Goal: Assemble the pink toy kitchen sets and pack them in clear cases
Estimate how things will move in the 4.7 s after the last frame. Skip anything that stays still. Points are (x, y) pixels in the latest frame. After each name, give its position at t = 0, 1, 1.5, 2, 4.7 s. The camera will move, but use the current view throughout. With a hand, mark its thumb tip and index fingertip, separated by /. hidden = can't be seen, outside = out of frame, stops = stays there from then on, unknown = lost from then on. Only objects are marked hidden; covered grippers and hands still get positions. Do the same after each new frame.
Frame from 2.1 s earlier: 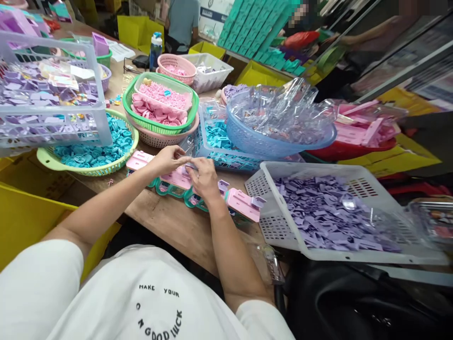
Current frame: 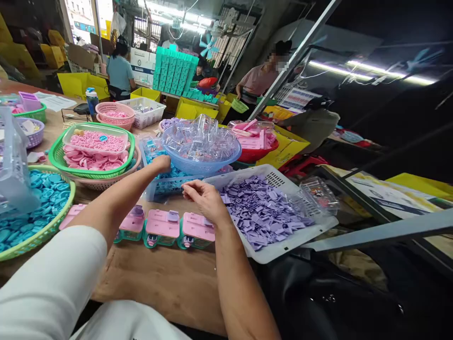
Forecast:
left hand: (173, 170)/(171, 166) (139, 154)/(138, 148) (157, 156)/(161, 153) (169, 166)/(174, 166) (167, 147)/(171, 144)
right hand: (182, 185)/(180, 189) (164, 176)/(160, 170) (183, 175)/(186, 174) (182, 172)/(177, 168) (199, 172)/(196, 167)

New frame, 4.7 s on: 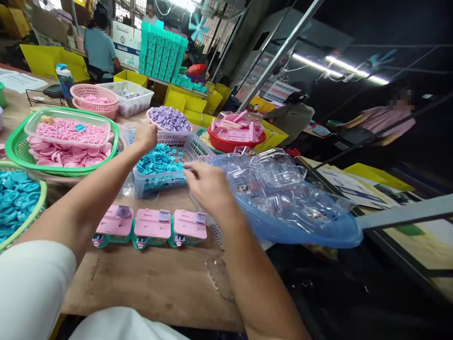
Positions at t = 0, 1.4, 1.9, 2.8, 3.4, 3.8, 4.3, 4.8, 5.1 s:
teal toy shelf piece: hidden (149, 125) (164, 126) (196, 265) (210, 234) (198, 207) (191, 212) stops
left hand: (155, 140)/(160, 136) (148, 119)/(155, 117) (159, 125)/(158, 129) (196, 277)/(201, 260) (215, 233)/(214, 223) (192, 216)/(193, 214) (192, 212)/(193, 209) (193, 211)/(191, 210) (193, 209)/(192, 201)

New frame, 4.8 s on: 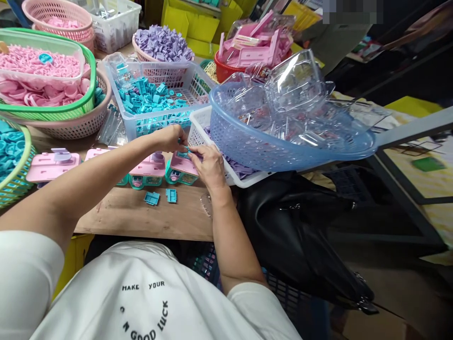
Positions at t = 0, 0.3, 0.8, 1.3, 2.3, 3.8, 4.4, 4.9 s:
teal toy shelf piece: (151, 198) (151, 198) (156, 191) (132, 151) (126, 158) hidden (137, 162) (137, 162)
teal toy shelf piece: hidden hidden (133, 178) (120, 143) (108, 146) (97, 154) (98, 161) (98, 161)
teal toy shelf piece: (171, 195) (171, 195) (171, 195) (171, 195) (171, 195) (171, 195) (102, 202) (36, 167)
left hand: (185, 151)/(183, 151) (185, 149)/(184, 142) (148, 184)/(152, 170) (136, 148)/(134, 148) (80, 106)/(117, 128) (89, 161)/(88, 155) (94, 210)/(99, 199) (29, 171)/(31, 166)
right hand: (190, 152)/(186, 150) (187, 157)/(187, 149) (158, 187)/(156, 184) (133, 153)/(133, 148) (106, 157)/(104, 144) (95, 163)/(98, 154) (92, 206)/(95, 195) (37, 168)/(46, 168)

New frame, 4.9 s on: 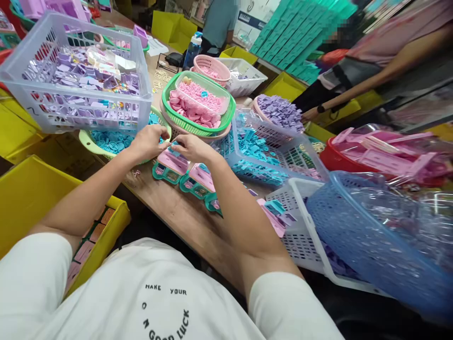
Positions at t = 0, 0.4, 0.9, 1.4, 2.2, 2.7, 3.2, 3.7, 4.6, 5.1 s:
round pink toy dish: hidden hidden hidden hidden hidden (184, 91) (168, 107) (180, 109) (177, 113) (175, 113)
left hand: (169, 145)/(168, 142) (171, 150)/(168, 147) (178, 117)/(175, 120) (192, 118)/(193, 112) unknown
right hand: (172, 145)/(172, 148) (171, 148)/(177, 150) (196, 114)/(190, 118) (197, 125)/(189, 123) (199, 98)/(202, 92) (199, 103)/(202, 95) (193, 122)/(196, 119) (194, 91)/(199, 107) (192, 121)/(186, 117) (191, 121)/(190, 119)

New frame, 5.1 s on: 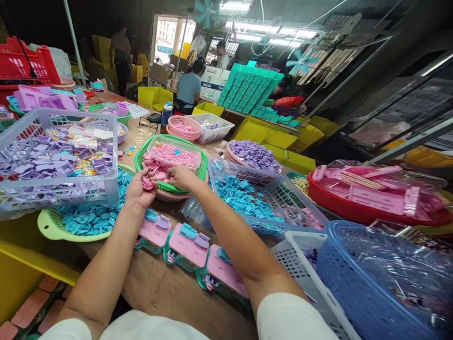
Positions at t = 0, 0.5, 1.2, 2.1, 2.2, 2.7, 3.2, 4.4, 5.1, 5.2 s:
round pink toy dish: (147, 183) (148, 183) (157, 179) (160, 180) (160, 181) (160, 181) (160, 181) (213, 301) (224, 329) (221, 326)
small pink toy faucet pieces: hidden hidden hidden hidden hidden hidden hidden (230, 313) (243, 339) (241, 339)
left hand: (149, 170)/(149, 169) (150, 170)/(150, 170) (156, 165)/(159, 166) (161, 171)/(162, 169) (160, 171)/(162, 169) (161, 172)/(163, 170) (161, 172)/(162, 169) (223, 314)/(226, 314) (224, 330)/(226, 321) (226, 338)/(227, 324)
right hand: (168, 182)/(168, 179) (172, 185)/(174, 187) (171, 153)/(169, 156) (184, 142)/(180, 146) (182, 146)/(178, 149) (176, 152)/(173, 153) (176, 149)/(178, 149) (232, 309)/(225, 314) outside/(246, 338) outside

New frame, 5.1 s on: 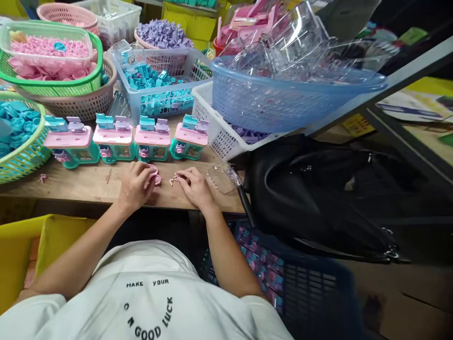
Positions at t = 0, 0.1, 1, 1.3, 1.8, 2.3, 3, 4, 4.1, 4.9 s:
round pink toy dish: (154, 177) (153, 177) (161, 171) (164, 174) (166, 177) (168, 178) (178, 154) (185, 137) (183, 134) (183, 142)
left hand: (153, 176)/(155, 172) (157, 180)/(157, 175) (171, 168)/(167, 170) (170, 169)/(168, 173) (169, 175)/(169, 176) (169, 178)/(170, 177) (180, 158)/(179, 152) (180, 147)/(187, 142) (179, 148)/(183, 139) (180, 172)/(182, 144)
right hand: (180, 178)/(174, 176) (178, 177)/(175, 178) (176, 177)/(174, 179) (174, 175)/(173, 178) (175, 177)/(175, 181) (177, 177)/(176, 182) (182, 150)/(179, 152) (182, 135)/(181, 135) (183, 136)/(181, 136) (189, 144)/(185, 142)

